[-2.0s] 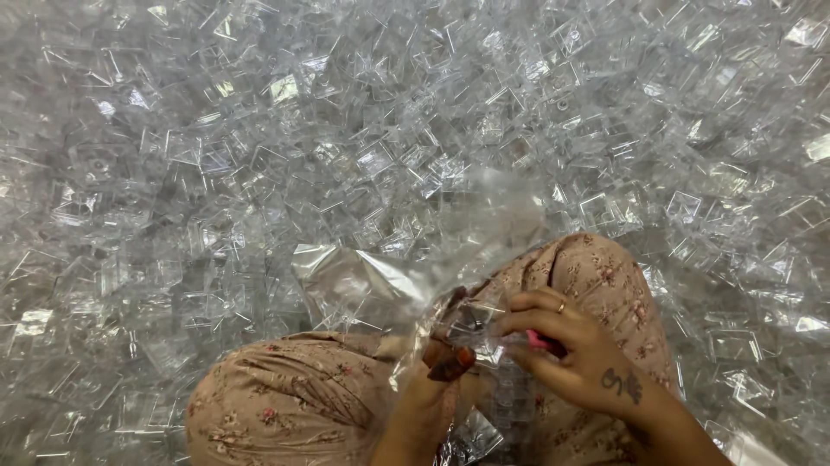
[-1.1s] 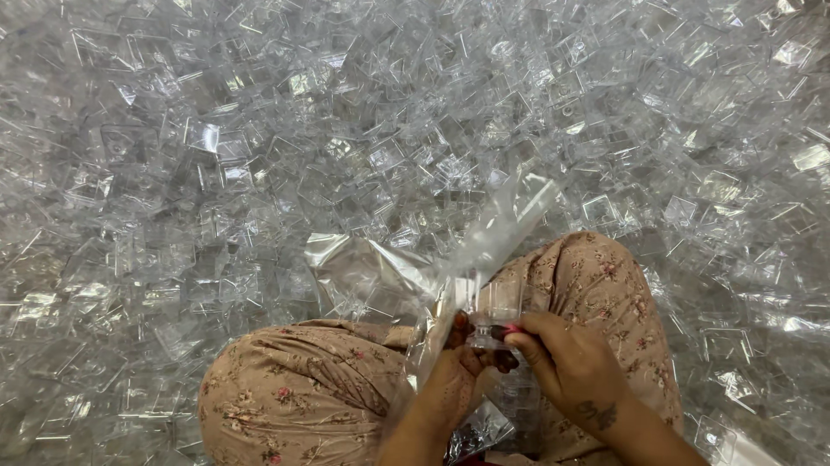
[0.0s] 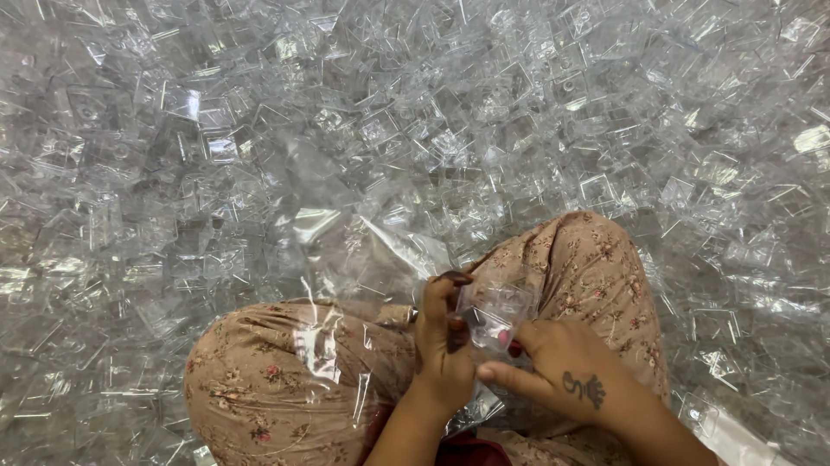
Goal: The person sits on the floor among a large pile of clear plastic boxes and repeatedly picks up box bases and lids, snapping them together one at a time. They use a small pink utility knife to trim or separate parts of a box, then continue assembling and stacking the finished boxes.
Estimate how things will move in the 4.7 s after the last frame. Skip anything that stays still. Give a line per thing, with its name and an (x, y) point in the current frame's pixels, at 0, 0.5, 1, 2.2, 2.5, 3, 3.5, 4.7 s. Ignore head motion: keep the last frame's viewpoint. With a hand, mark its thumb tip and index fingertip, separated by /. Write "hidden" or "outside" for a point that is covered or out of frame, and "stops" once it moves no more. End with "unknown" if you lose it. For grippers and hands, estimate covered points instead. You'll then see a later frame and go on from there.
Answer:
pink utility knife: (507, 339) (502, 346) (489, 348) (508, 355) (503, 346) (491, 346) (494, 343) (489, 361)
clear plastic box: (492, 316) (486, 315) (484, 311) (462, 308) (458, 308) (463, 317) (459, 317) (455, 323)
left hand: (466, 315)/(462, 279) (454, 336)/(454, 285) (468, 333)/(453, 288) (404, 293)/(441, 272) (419, 300)/(430, 269) (442, 318)/(417, 279) (439, 325)/(408, 281) (419, 289)/(437, 275)
right hand: (487, 371)/(524, 354) (478, 364)/(518, 374) (478, 352)/(491, 373) (499, 360)/(489, 334) (485, 356)/(483, 327) (466, 356)/(498, 360) (463, 353)/(502, 369) (503, 366)/(480, 348)

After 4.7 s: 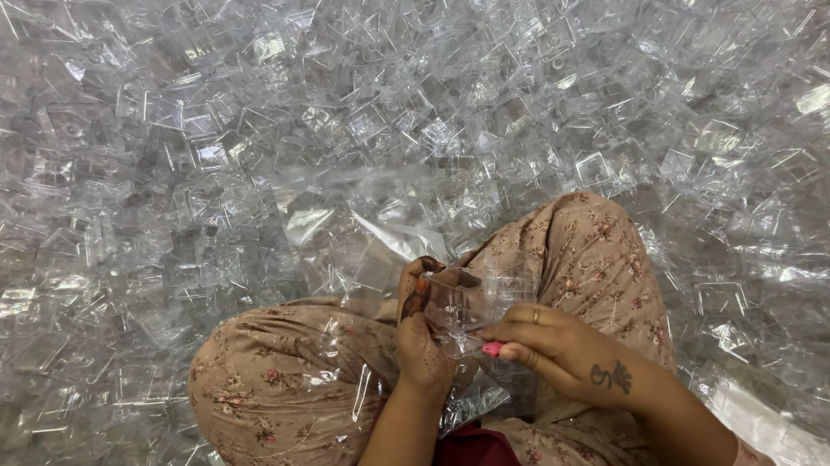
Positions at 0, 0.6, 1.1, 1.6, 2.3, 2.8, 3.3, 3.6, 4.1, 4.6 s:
pink utility knife: (493, 349) (487, 334) (491, 326) (493, 348) (486, 328) (534, 301) (545, 311) (543, 311) (515, 297) (486, 317)
clear plastic box: (456, 315) (462, 312) (460, 308) (473, 316) (463, 309) (457, 293) (491, 299) (486, 303) (441, 293) (459, 301)
left hand: (419, 282)/(436, 267) (425, 285)/(443, 266) (421, 283)/(442, 267) (439, 285)/(460, 270) (426, 280)/(444, 265) (433, 275)/(431, 258) (483, 298)/(466, 280) (498, 314)/(466, 268) (464, 301)/(430, 266) (437, 289)/(434, 277)
right hand: (507, 354)/(483, 337) (495, 346)/(488, 326) (497, 338)/(486, 319) (506, 351)/(503, 350) (493, 336)/(491, 316) (514, 314)/(520, 286) (500, 325)/(505, 267) (501, 336)/(496, 273) (504, 321)/(493, 279) (487, 320)/(501, 338)

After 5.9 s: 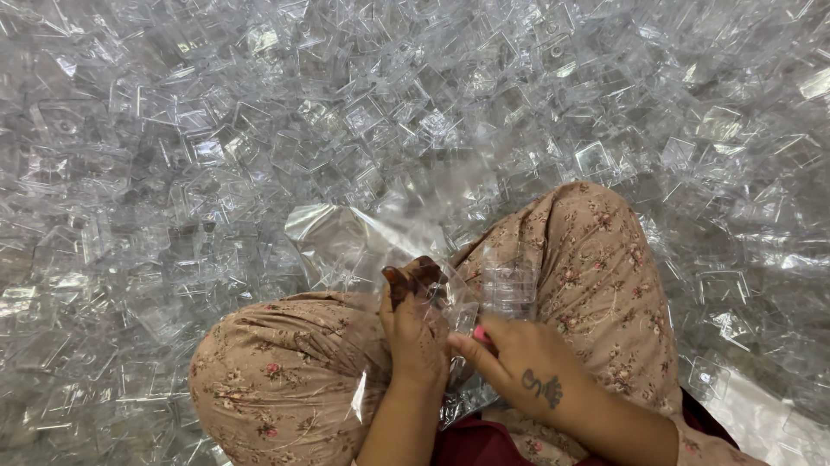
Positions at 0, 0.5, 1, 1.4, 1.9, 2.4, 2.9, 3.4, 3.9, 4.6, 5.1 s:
pink utility knife: (481, 334) (522, 302) (532, 271) (522, 295) (531, 304) (522, 313) (523, 311) (520, 309) (506, 291) (500, 296) (535, 284)
clear plastic box: (451, 306) (463, 290) (476, 297) (485, 307) (492, 315) (483, 316) (482, 312) (452, 286) (457, 286) (455, 287) (488, 285)
left hand: (412, 283)/(418, 265) (443, 282)/(446, 255) (503, 320)/(464, 265) (506, 330)/(469, 271) (522, 353)/(495, 286) (515, 359)/(498, 289) (515, 349)/(496, 282) (489, 293)/(445, 251) (500, 297)/(447, 255) (482, 287)/(424, 252) (484, 308)/(447, 267)
right hand: (454, 346)/(489, 348) (484, 314)/(511, 290) (536, 283)/(522, 259) (529, 299)/(513, 286) (538, 302)/(530, 313) (533, 312)/(523, 309) (530, 311)/(523, 316) (530, 315)/(516, 319) (513, 297)/(509, 292) (495, 307)/(492, 305) (522, 284)/(519, 273)

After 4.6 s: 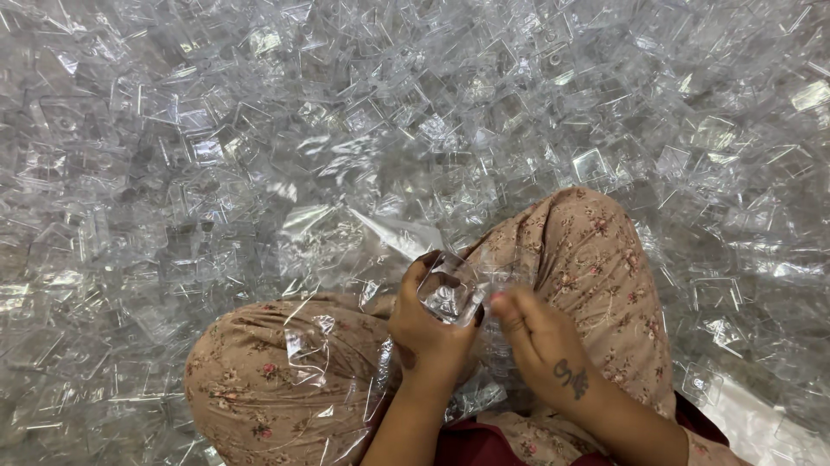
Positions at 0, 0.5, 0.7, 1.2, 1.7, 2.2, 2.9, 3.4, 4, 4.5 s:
pink utility knife: (497, 300) (531, 288) (546, 236) (589, 184) (590, 254) (569, 270) (517, 261) (509, 283) (510, 289) (503, 290)
clear plastic box: (453, 290) (487, 288) (523, 236) (493, 247) stops
clear plastic box: (590, 166) (590, 166) (590, 166) (580, 179) (539, 237) (489, 267) (462, 268) (485, 278) (482, 283) (476, 290)
left hand: (479, 291)/(421, 255) (481, 312)/(444, 270) (439, 299)/(418, 279) (430, 299)/(420, 282) (438, 299)/(433, 271) (441, 295)/(446, 281) (465, 303)/(452, 285) (482, 312)/(465, 290) (468, 301)/(444, 271) (476, 305)/(465, 271)
right hand: (491, 311)/(488, 309) (518, 288)/(516, 277) (535, 246)/(533, 247) (553, 197)/(567, 199) (556, 248)/(554, 244) (532, 279)/(528, 268) (527, 262)/(507, 266) (503, 290)/(524, 306) (503, 300)/(523, 303) (499, 301)/(515, 290)

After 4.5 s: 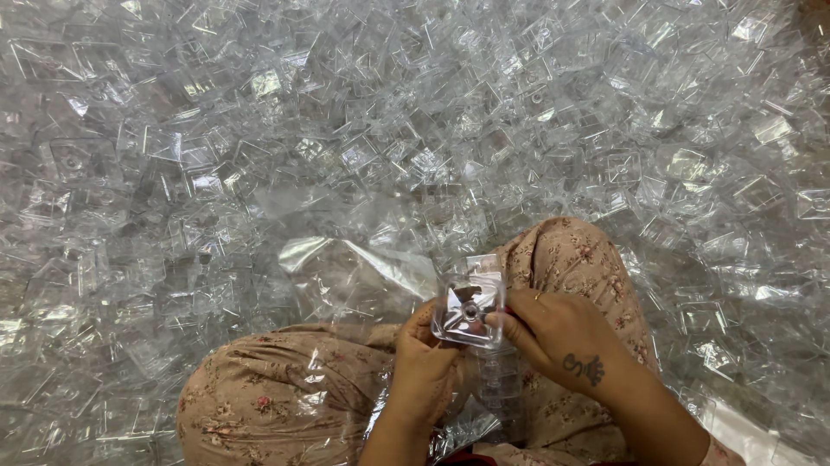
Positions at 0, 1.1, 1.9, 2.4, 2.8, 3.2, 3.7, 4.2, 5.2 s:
pink utility knife: (497, 315) (504, 320) (502, 313) (519, 303) (546, 295) (570, 281) (525, 320) (518, 315) (494, 327)
clear plastic box: (469, 315) (476, 294) (473, 299) (465, 300) (484, 287) (503, 331) (489, 289) (480, 285) (485, 298)
left hand: (470, 331)/(459, 297) (462, 328)/(465, 306) (447, 330)/(440, 308) (416, 296)/(426, 292) (451, 291)/(457, 281) (469, 348)/(474, 319) (470, 322)/(456, 286) (460, 324)/(444, 280) (449, 322)/(449, 290)
right hand: (493, 326)/(508, 314) (482, 333)/(517, 333) (479, 332)/(514, 330) (476, 342)/(506, 288) (522, 305)/(521, 290) (547, 284)/(529, 276) (502, 344)/(531, 346) (502, 339)/(507, 313) (502, 329)/(517, 341)

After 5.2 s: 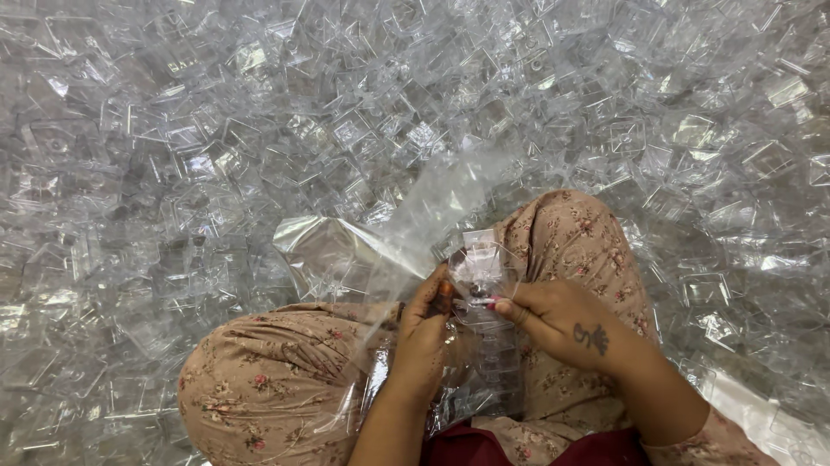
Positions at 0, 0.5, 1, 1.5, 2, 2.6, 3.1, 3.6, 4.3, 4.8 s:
pink utility knife: (493, 304) (503, 309) (500, 323) (503, 299) (508, 306) (504, 304) (501, 304) (497, 302) (501, 299) (504, 298)
clear plastic box: (484, 276) (489, 282) (486, 290) (478, 274) (479, 274) (478, 267) (478, 265) (474, 265) (479, 265) (461, 297)
left hand: (449, 300)/(449, 268) (461, 321)/(453, 273) (453, 327)/(454, 276) (455, 310)/(443, 263) (467, 299)/(448, 254) (470, 301)/(445, 256) (474, 296)/(445, 251) (466, 297)/(441, 261) (471, 297)/(445, 249) (457, 313)/(442, 267)
right hand: (501, 306)/(517, 317) (512, 310)/(525, 326) (508, 324)/(522, 340) (511, 305)/(517, 325) (479, 331)/(513, 319) (481, 318)/(514, 316) (480, 314)/(510, 315) (478, 310)/(510, 325) (479, 312)/(518, 312) (490, 311)/(515, 286)

